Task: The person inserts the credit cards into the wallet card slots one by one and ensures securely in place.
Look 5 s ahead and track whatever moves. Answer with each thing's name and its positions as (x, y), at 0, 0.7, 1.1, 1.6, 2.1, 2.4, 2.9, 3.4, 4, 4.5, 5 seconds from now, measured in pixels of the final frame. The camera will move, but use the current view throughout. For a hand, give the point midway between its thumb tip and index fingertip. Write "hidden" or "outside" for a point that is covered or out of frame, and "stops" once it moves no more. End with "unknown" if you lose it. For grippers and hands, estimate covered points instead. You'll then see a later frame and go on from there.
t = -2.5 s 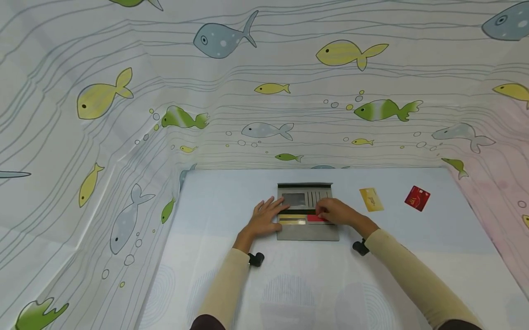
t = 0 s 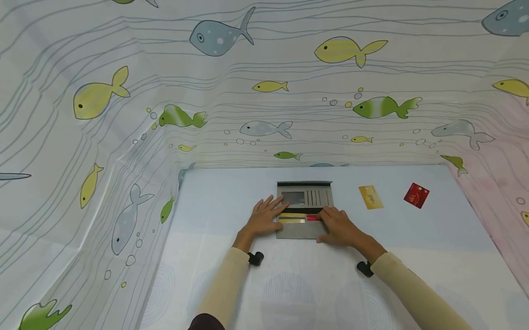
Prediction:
gold credit card: (370, 196) (370, 196) (370, 196) (370, 197) (369, 197) (369, 196) (369, 196) (368, 196) (359, 199) (347, 202) (332, 206)
right hand: (313, 232) (341, 208) (363, 197) (370, 197) (370, 200) (371, 199) (373, 197) (372, 193) (364, 195) (351, 197) (335, 201)

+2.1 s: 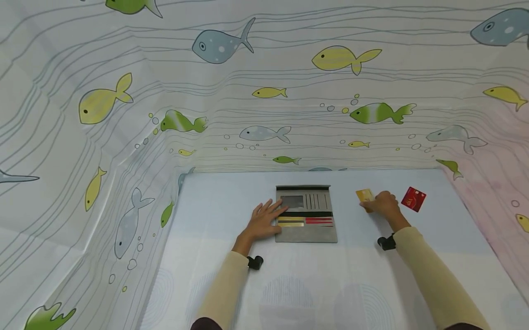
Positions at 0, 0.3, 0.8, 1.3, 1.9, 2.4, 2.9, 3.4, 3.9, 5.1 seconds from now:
gold credit card: (367, 200) (367, 199) (366, 199) (366, 199) (356, 202) (345, 205) (330, 209) (319, 214) stops
right hand: (368, 203) (368, 202) (371, 200) (369, 197) (362, 198) (349, 200) (333, 204) (320, 208) (317, 211) (315, 211)

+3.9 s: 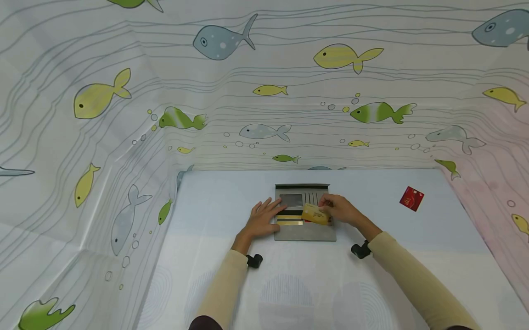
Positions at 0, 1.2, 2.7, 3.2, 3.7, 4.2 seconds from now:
right hand: (316, 209) (314, 210) (314, 219) (314, 229) stops

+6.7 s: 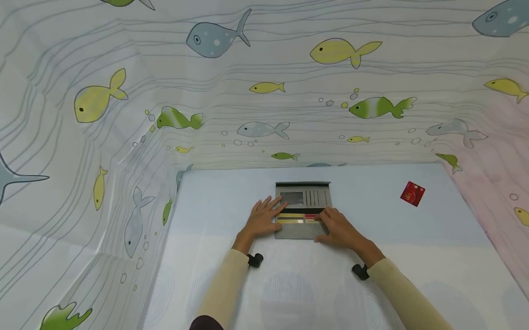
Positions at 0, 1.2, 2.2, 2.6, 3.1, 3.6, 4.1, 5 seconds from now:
red VIP card: (412, 193) (415, 192) (414, 194) (414, 193) (413, 195) (412, 194) (408, 194) (369, 196)
right hand: (311, 231) (398, 197) (407, 197) (417, 200) (420, 206) (421, 202) (420, 196) (378, 192)

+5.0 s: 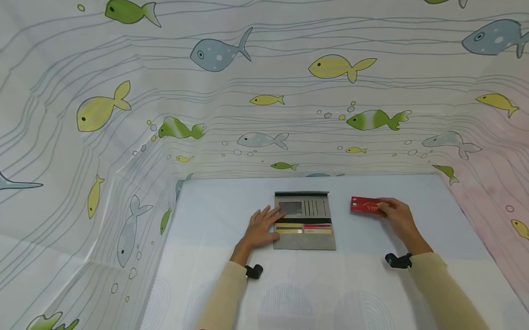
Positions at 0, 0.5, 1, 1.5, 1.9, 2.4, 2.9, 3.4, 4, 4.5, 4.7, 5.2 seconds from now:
red VIP card: (367, 205) (350, 206) (339, 208) (338, 207) (338, 206) (336, 205) (335, 208) (332, 207) (330, 207) stops
right hand: (376, 201) (356, 200) (345, 202) (344, 200) (344, 199) (342, 199) (340, 204) (337, 205) (333, 207) (328, 208) stops

